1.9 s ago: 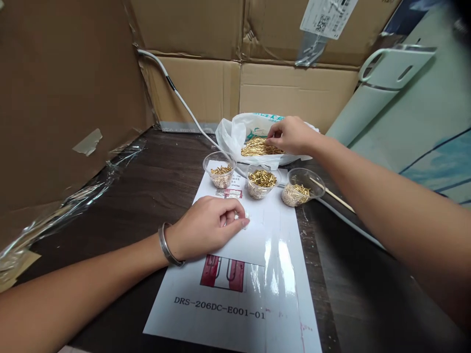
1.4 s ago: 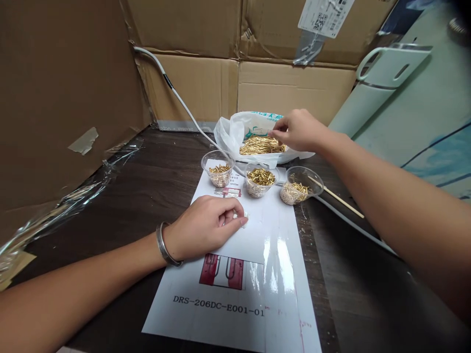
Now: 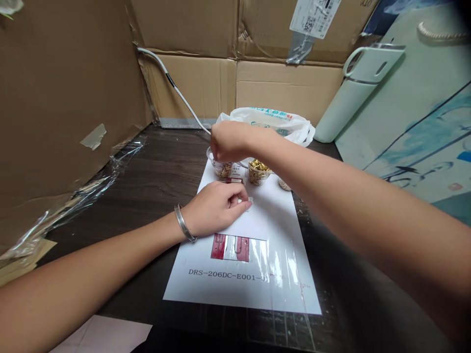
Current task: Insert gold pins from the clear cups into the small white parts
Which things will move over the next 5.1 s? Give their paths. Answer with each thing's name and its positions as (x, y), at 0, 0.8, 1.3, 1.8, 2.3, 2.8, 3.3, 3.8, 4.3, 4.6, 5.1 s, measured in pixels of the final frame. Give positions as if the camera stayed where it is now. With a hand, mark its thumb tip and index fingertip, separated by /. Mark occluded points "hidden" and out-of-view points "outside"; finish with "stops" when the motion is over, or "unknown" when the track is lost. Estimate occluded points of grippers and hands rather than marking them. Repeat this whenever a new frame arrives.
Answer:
small white plastic part: (240, 200) (241, 200) (247, 206) (249, 207) hidden hidden hidden hidden hidden hidden (248, 206)
left hand: (250, 204)/(245, 207) (249, 202)/(240, 208) (250, 194)/(238, 210) (249, 200)/(238, 211) (248, 201)/(238, 210) (251, 202)/(240, 209) (256, 201)/(238, 210) (251, 198)/(238, 210) stops
right hand: (224, 158)/(218, 157) (256, 186)/(246, 189) (257, 203)/(249, 202) (256, 200)/(254, 200) (248, 196)/(252, 202) (253, 198)/(250, 203) (250, 198)/(249, 199) (252, 193)/(243, 188) (249, 200)/(239, 195) (251, 196)/(242, 191) (252, 194)/(248, 194)

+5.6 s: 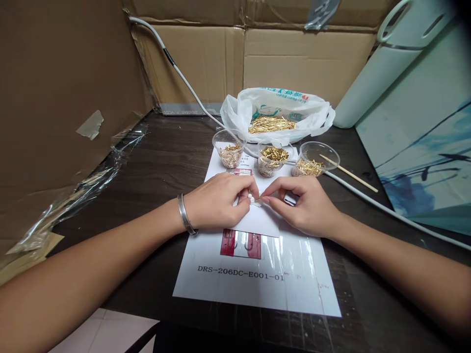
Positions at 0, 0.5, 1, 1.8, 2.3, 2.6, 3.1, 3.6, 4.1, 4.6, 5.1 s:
small white plastic part: (251, 199) (254, 191) (255, 194) (256, 197) (255, 196) (254, 196) (259, 200) (259, 200) (260, 199) (261, 201) (256, 196)
short gold pin: (257, 203) (257, 198) (259, 191) (260, 191) hidden hidden hidden hidden hidden hidden hidden
left hand: (247, 200)/(256, 201) (252, 194)/(257, 189) (253, 197)/(251, 194) (253, 199)/(247, 196) (254, 200)/(248, 199) (256, 198)/(249, 198) (253, 193)/(249, 200) (254, 194)/(253, 197) (258, 197)/(257, 198) (260, 200)/(258, 199) (262, 200)/(258, 198)
right hand: (264, 200)/(263, 202) (265, 200)/(263, 202) (267, 191)/(265, 194) (267, 192)/(267, 194) (265, 196)/(264, 198) (263, 196)/(262, 198) (264, 192)/(262, 196) (264, 193)/(264, 198) (287, 143)/(281, 147) (277, 151)/(273, 151) (288, 147)/(285, 149)

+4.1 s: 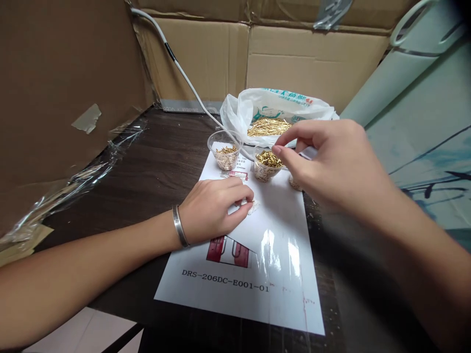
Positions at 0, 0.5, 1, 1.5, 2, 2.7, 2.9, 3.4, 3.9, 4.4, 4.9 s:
short gold pin: hidden hidden (271, 153) hidden hidden hidden hidden (258, 203) (257, 202) (256, 200) hidden
right hand: (282, 151)/(276, 153) (273, 156)/(268, 157) (281, 156)/(278, 158) (254, 195)/(261, 196) (258, 194)/(252, 193) (253, 195)/(254, 196) (256, 192)/(254, 195) (263, 200)/(263, 202) (242, 230)/(247, 233) (258, 201)/(261, 209) (259, 200)/(255, 201)

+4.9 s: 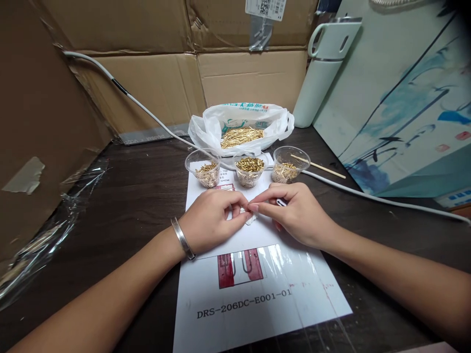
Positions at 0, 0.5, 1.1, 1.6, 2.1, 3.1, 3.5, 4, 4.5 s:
flat white plastic piece: hidden hidden hidden (282, 201) (282, 201) (282, 201) (268, 200) (271, 199) (265, 209)
right hand: (254, 207)/(251, 209) (251, 205)/(245, 204) (255, 202)/(252, 206) (258, 207)/(260, 215) (260, 208)/(259, 215) (258, 207)/(259, 204) (264, 206)/(254, 193) (266, 203)/(255, 200) (270, 210)/(254, 207)

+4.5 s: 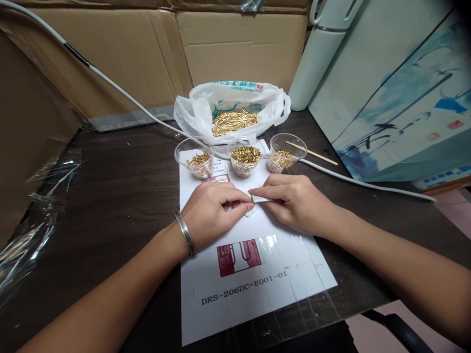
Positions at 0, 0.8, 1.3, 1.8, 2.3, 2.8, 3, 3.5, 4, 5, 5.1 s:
right hand: (266, 201)/(249, 199) (268, 207)/(254, 207) (262, 196)/(272, 207) (262, 200)/(273, 211) (261, 201)/(267, 211) stops

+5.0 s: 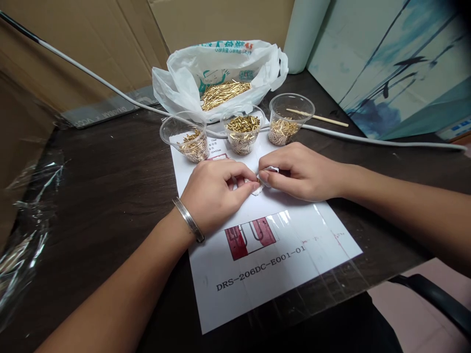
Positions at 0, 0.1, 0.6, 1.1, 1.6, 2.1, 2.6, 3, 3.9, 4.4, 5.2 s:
right hand: (263, 179)/(276, 186) (263, 179)/(276, 186) (263, 179)/(276, 186) (262, 178)/(275, 184) (256, 177)/(274, 185) (254, 172)/(272, 184) (256, 169)/(272, 181) (252, 169)/(271, 181) (255, 169)/(271, 182) (255, 171)/(265, 183) (256, 172)/(263, 184)

